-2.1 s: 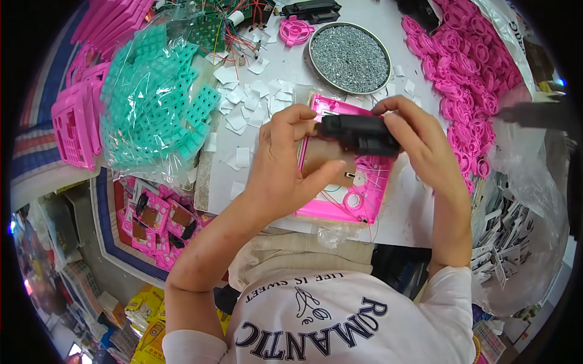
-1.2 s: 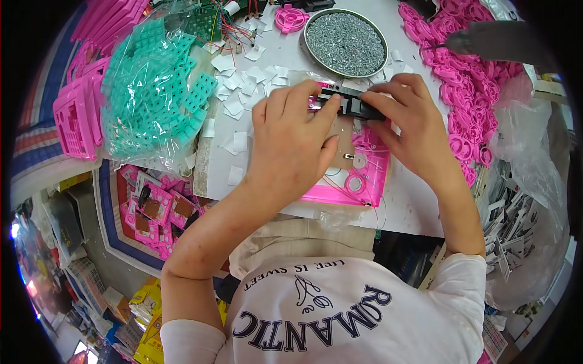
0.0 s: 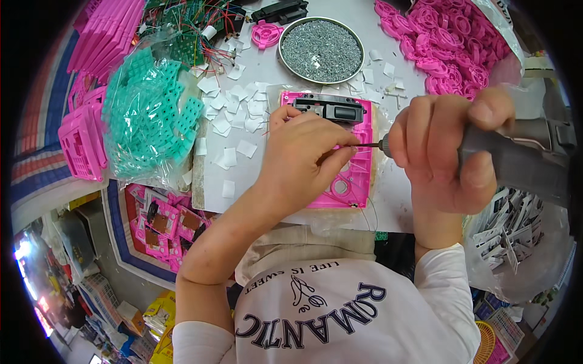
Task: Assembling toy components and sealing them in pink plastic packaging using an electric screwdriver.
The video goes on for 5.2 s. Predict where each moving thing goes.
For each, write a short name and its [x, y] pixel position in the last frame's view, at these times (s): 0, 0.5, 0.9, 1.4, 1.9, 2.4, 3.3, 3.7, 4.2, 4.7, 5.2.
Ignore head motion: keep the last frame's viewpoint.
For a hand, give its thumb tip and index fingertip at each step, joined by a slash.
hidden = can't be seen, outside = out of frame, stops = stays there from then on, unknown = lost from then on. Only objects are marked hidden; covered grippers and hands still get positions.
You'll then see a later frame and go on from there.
black plastic roller module: [330, 107] [346, 112] [348, 113] [165, 214] hidden hidden hidden hidden hidden hidden hidden
pink toy panel with circuit board: [342, 164] [342, 164] [342, 164] [201, 237] hidden hidden hidden hidden hidden hidden hidden
grey electric screwdriver: [496, 157] [500, 110] [463, 79] [432, 23] stops
pink round toy knob: hidden hidden hidden hidden [423, 129] [342, 204] [347, 159] [346, 160] [351, 165] stops
pink toy panel frame: [80, 146] [80, 146] [80, 146] [80, 146] [80, 146] [80, 146] [80, 146] [88, 140] [89, 72] [341, 160] [333, 156]
left hand: [348, 153]/[349, 147] [336, 128]/[339, 113] [334, 124]/[338, 107] [173, 230]/[160, 197] [327, 213]/[330, 178] [337, 211]/[340, 179] [166, 112]/[95, 68] [97, 141]/[68, 115] [114, 172]/[95, 116] [306, 187]/[268, 104] [307, 193]/[274, 111]
right hand: [488, 166]/[477, 80] [455, 90]/[451, 53] [365, 70]/[377, 54] [453, 70]/[455, 66] [427, 146]/[428, 120] [349, 192]/[352, 178] [354, 177]/[358, 172] [355, 176]/[356, 171] [370, 183]/[338, 129] [423, 199]/[414, 173] [544, 216]/[546, 215]

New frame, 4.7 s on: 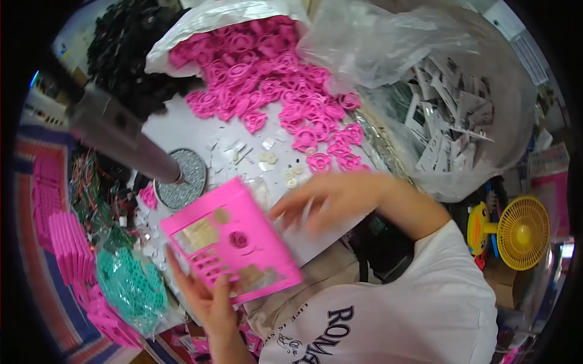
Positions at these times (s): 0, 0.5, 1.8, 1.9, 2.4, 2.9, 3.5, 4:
pink toy panel frame: [232, 241] [223, 245] [205, 234] [204, 233] [202, 234] [190, 245] [194, 250] [194, 255]
white printed faceplate: hidden [457, 78] [217, 254] [214, 257] [200, 262] [191, 267] [195, 271] [189, 282]
left hand: [223, 275]/[171, 247] [222, 279]/[176, 248] [216, 276]/[166, 263] [228, 274]/[162, 263] [234, 269]/[168, 268] [178, 283]/[148, 272] [153, 289]/[156, 266] [152, 293]/[157, 267]
right hand: [304, 213]/[288, 200] [467, 67]/[468, 64] [238, 256]/[224, 218] [239, 259]/[226, 222] [233, 268]/[214, 238] [239, 281]/[211, 243] [263, 284]/[221, 246] [247, 302]/[212, 271]

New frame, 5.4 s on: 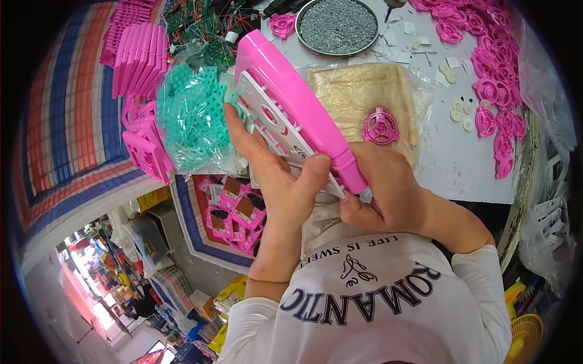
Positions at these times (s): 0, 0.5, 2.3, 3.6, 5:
pink toy panel frame: [299, 111] [313, 112] [359, 119] stops
white printed faceplate: [282, 132] [302, 142] [357, 147] hidden hidden
pink round toy knob: [485, 121] [485, 121] [485, 121] [475, 89] [441, 67]
left hand: [330, 151]/[227, 109] [229, 114]/[247, 96] [318, 180]/[343, 154] [360, 167]/[361, 136] [336, 40]/[330, 36]
right hand: [347, 191]/[333, 150] [357, 184]/[347, 138] [398, 134]/[390, 99] [481, 111]/[481, 101] [400, 111]/[403, 92]

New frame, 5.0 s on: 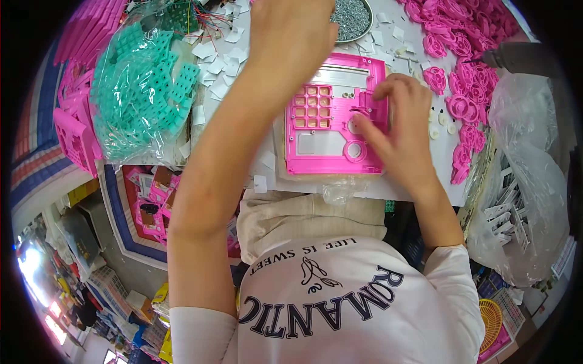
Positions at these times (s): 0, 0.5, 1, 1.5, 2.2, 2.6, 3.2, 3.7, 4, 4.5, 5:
grey electric screwdriver: [527, 58] [442, 10] [511, 155] [512, 208] [509, 168] [491, 131] [498, 111] hidden hidden hidden hidden
teal rubber keypad: hidden hidden hidden hidden hidden hidden [183, 85] [201, 44] [285, 105] [343, 214] [305, 106]
left hand: [328, 24]/[321, 19] [326, 7]/[318, 8] [359, 179]/[354, 171] [360, 188]/[358, 172] [349, 175]/[357, 133] [338, 162]/[351, 136] [339, 144]/[345, 129] [190, 51]/[195, 61] [247, 97]/[263, 114] [308, 238]/[315, 223] [268, 189]/[279, 180]

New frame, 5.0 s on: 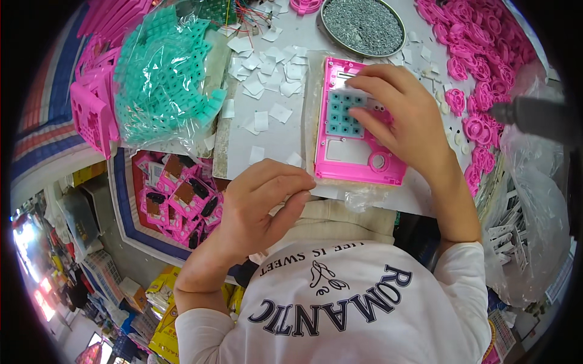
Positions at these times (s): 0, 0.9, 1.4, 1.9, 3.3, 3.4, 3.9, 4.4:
teal rubber keypad: [346, 114] [347, 115] [355, 127] stops
green and brown wired circuit board: hidden [223, 5] [220, 7] [316, 6] [287, 97] [279, 110] [234, 101] [381, 232]
left hand: [294, 190]/[307, 183] [206, 1]/outside outside outside [264, 130]/[276, 99] [258, 138]/[267, 94] [232, 117]/[247, 79] [356, 238]/[378, 220]
right hand: [358, 111]/[353, 83] [363, 185]/[356, 134] [370, 187]/[363, 155] [347, 82]/[346, 41] [351, 86]/[337, 82] [345, 89]/[332, 85] [448, 154]/[431, 161] [461, 266]/[437, 174]

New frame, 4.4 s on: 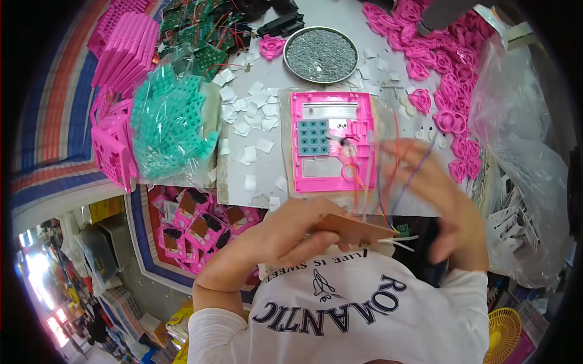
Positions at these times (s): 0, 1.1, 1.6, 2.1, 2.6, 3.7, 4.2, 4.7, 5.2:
grey electric screwdriver: [446, 14] [446, 14] [446, 14] [446, 14] [446, 14] [423, 16] [382, 97] [395, 90] [403, 78]
green and brown wired circuit board: [353, 227] [322, 141] [316, 132] [316, 137] [313, 137] [328, 134] [326, 131] [324, 131] [322, 130]
left hand: [332, 235]/[348, 217] [305, 208]/[305, 177] [318, 196]/[312, 155] [320, 61]/[316, 59] [326, 34]/[318, 34] [326, 151]/[326, 148] [331, 156]/[332, 153] [327, 155]/[326, 152] [329, 158]/[324, 157]
right hand: [434, 247]/[398, 169] [318, 119]/[305, 111] [339, 167]/[330, 125] [325, 183]/[325, 137] [325, 186]/[323, 141] outside [352, 131]/[342, 57] [356, 118]/[349, 60] [325, 114]/[329, 86]

